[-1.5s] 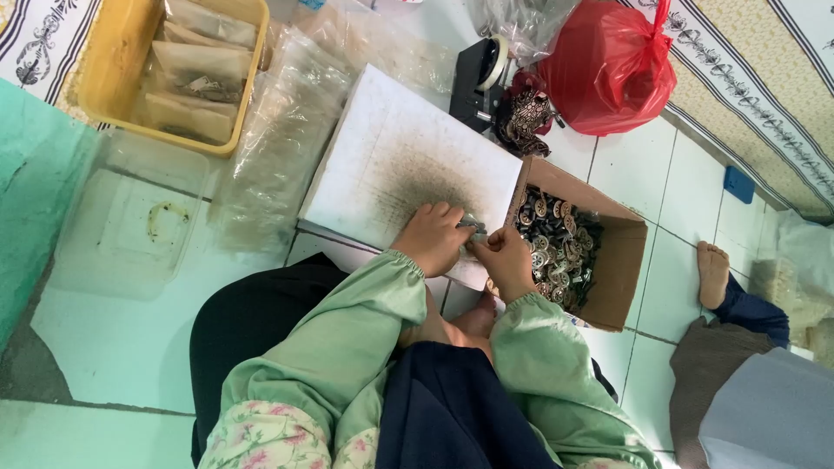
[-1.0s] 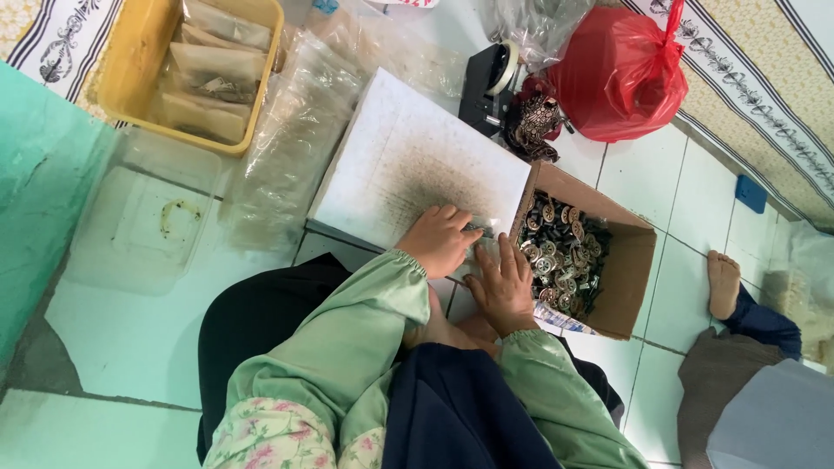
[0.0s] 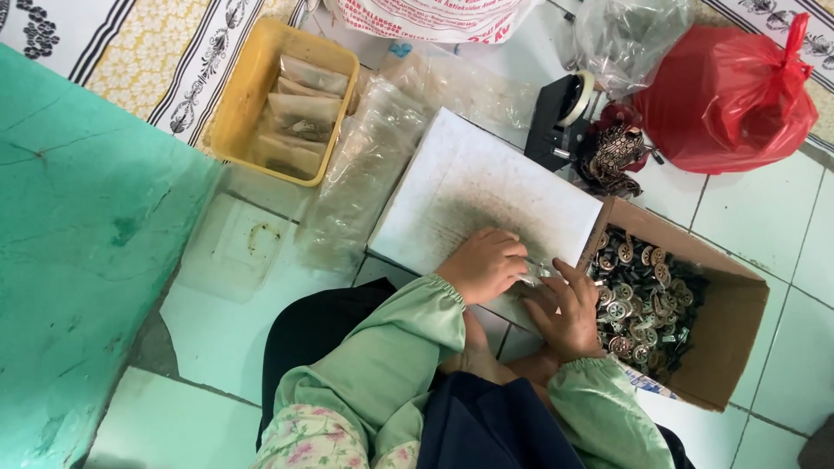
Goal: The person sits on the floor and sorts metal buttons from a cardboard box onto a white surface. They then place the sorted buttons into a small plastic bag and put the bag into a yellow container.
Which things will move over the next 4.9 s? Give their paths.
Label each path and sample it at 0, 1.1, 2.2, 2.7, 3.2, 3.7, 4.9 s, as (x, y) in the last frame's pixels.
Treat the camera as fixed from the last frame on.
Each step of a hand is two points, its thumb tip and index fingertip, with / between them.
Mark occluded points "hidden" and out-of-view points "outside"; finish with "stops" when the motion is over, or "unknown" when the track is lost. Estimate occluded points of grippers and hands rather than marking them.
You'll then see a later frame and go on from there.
small clear plastic bag of buttons: (532, 281) (511, 229) (294, 122) (291, 119) (306, 120) stops
left hand: (521, 274)/(517, 267) (495, 204)/(485, 189) (235, 127)/(241, 128) (237, 122)/(262, 115) (490, 206)/(482, 207) (536, 363)/(540, 337) (608, 336)/(597, 314)
right hand: (526, 299)/(543, 279) (555, 204)/(534, 211) (329, 114)/(330, 94) (313, 126)/(327, 121) (469, 247)/(479, 224) (512, 339)/(530, 315) (626, 313)/(616, 303)

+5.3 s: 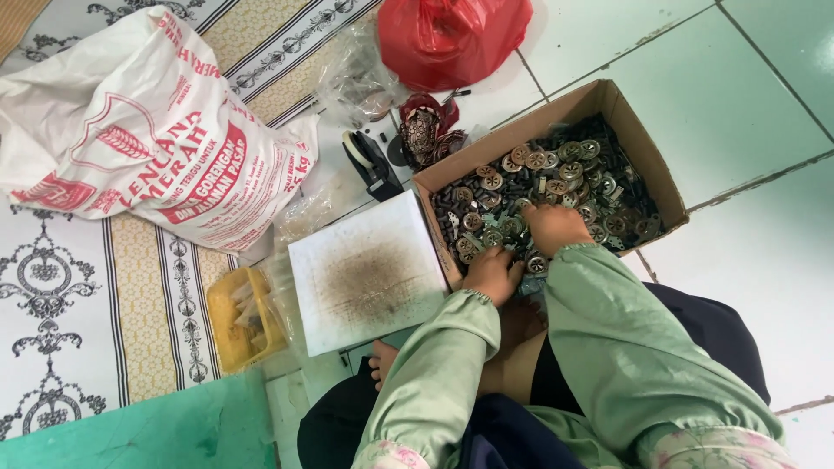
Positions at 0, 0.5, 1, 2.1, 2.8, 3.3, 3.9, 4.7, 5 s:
round silver metal button: hidden (443, 262) (383, 258) stops
round silver metal button: hidden hidden hidden hidden hidden hidden (419, 303) (400, 260) (388, 267)
left hand: (523, 261)/(516, 254) (437, 269)/(434, 262) (387, 272)/(377, 260) (348, 315)/(328, 302) (535, 255)/(533, 231) (519, 257)/(520, 245) (403, 337)/(397, 319) (390, 298)/(385, 275) (395, 296)/(387, 271)
right hand: (540, 224)/(530, 215) (455, 256)/(451, 247) (392, 250)/(388, 241) (403, 272)/(396, 252) (541, 223)/(542, 209) (532, 232)/(534, 219) (434, 299)/(431, 290) (413, 258)/(413, 250) (407, 280)/(400, 264)

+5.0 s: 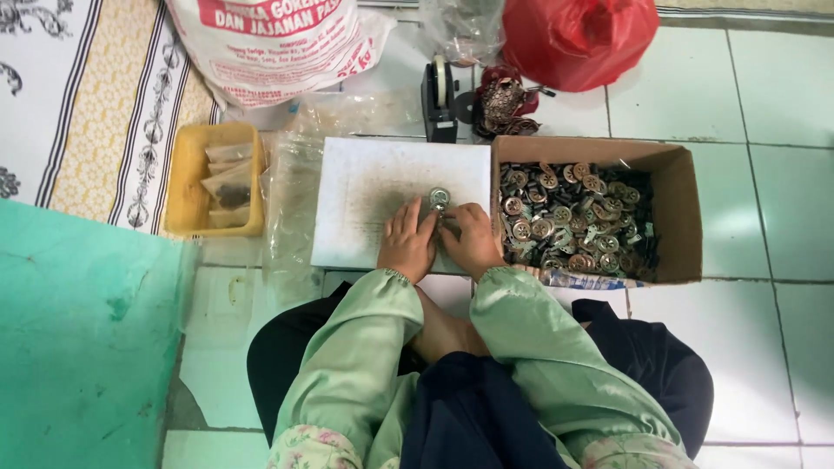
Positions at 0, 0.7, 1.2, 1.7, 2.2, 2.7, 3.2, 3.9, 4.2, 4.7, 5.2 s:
round silver metal button: hidden hidden hidden hidden (489, 246) (440, 225) stops
left hand: (430, 240)/(436, 212) (570, 276)/(568, 262) (598, 269)/(588, 264) (590, 261)/(589, 240) (447, 262)/(450, 237) (432, 254)/(432, 229) (433, 260)/(437, 231) (570, 271)/(564, 260) (573, 293)/(561, 273) (572, 291)/(565, 266) (535, 295)/(537, 267)
right hand: (445, 230)/(446, 212) (629, 246)/(629, 235) (612, 239)/(608, 242) (595, 235)/(598, 230) (500, 247)/(496, 237) (448, 223)/(451, 214) (454, 225)/(452, 215) (595, 256)/(584, 248) (578, 258)/(568, 254) (581, 260)/(576, 253) (587, 248)/(586, 237)

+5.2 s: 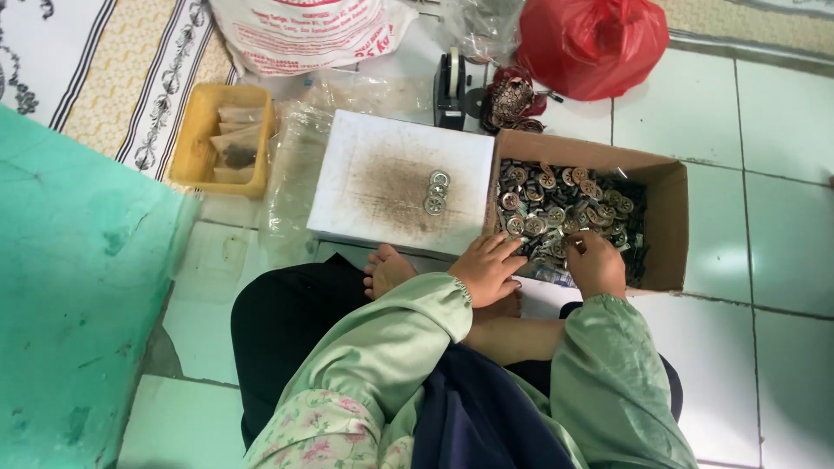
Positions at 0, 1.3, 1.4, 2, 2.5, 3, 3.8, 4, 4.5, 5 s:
round coppery metal button: (571, 242) (437, 216) stops
round silver metal button: hidden hidden hidden hidden hidden (513, 245) (435, 226) stops
left hand: (517, 286)/(522, 260) (412, 245)/(428, 219) (417, 241)/(431, 218) (542, 266)/(541, 259) (549, 264)/(550, 251) (491, 275)/(507, 244) (425, 256)/(429, 228) (426, 256)/(429, 225) (460, 255)/(464, 228) (522, 244)/(528, 234)
right hand: (573, 249)/(573, 239) (438, 218)/(448, 211) (444, 221)/(449, 212) (566, 256)/(566, 248) (558, 253)/(557, 253) (520, 252)/(524, 242) (442, 237)/(448, 221) (441, 236)/(445, 224) (470, 240)/(470, 226) (541, 239)/(543, 231)

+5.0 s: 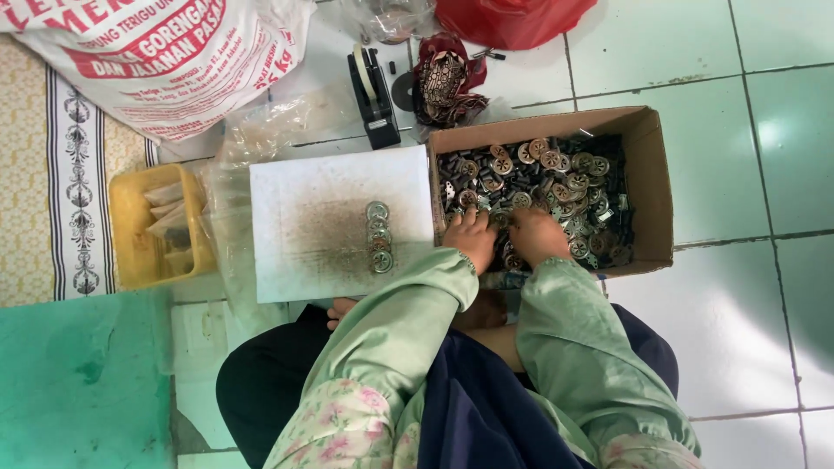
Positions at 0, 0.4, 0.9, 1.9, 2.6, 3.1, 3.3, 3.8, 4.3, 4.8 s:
round bronze metal button: hidden hidden (495, 218) (400, 207) stops
round silver metal button: hidden hidden hidden hidden hidden hidden hidden (497, 221) (512, 242) (423, 240)
left hand: (488, 243)/(494, 226) (485, 244)/(494, 224) (477, 256)/(483, 236) (385, 246)/(391, 216) (495, 250)/(500, 233) (503, 254)/(502, 228) (503, 251)/(503, 227) (471, 273)/(476, 256) (465, 289)/(472, 276) (398, 258)/(399, 239)
right hand: (510, 228)/(513, 215) (505, 224)/(513, 209) (504, 225)/(510, 219) (409, 207)/(411, 198) (531, 218)/(531, 208) (511, 217)/(518, 206) (510, 220)/(517, 204) (510, 221)/(512, 214) (520, 234)/(518, 227) (441, 232)/(442, 225)

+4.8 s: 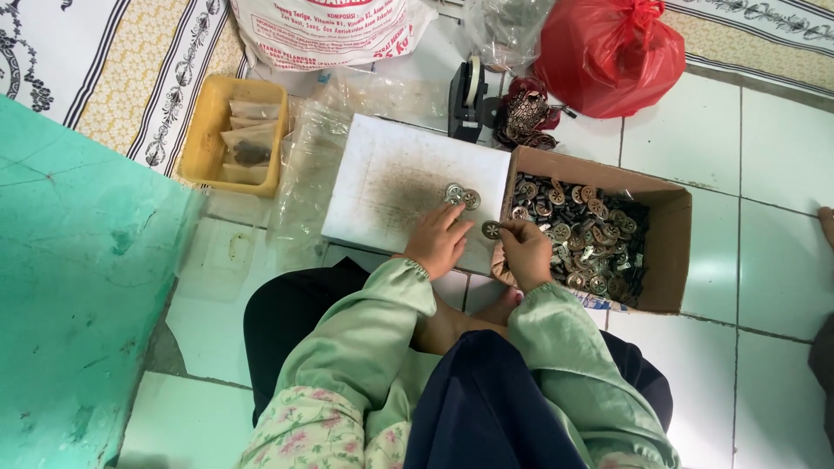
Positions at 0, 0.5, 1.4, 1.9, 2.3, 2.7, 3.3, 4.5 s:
round silver metal button: (491, 231) (470, 211) stops
left hand: (463, 238)/(470, 222) (459, 231)/(465, 217) (547, 263)/(550, 253) (540, 265)/(546, 248) (544, 271)/(548, 258) (532, 285)/(526, 273) (541, 271)/(535, 255) (573, 258)/(580, 242)
right hand: (504, 231)/(505, 226) (479, 214)/(481, 207) (578, 252)/(581, 243) (561, 240)/(565, 237) (561, 239)/(570, 237) (562, 241)/(568, 237) (556, 243)/(562, 240) (592, 262)/(601, 254)

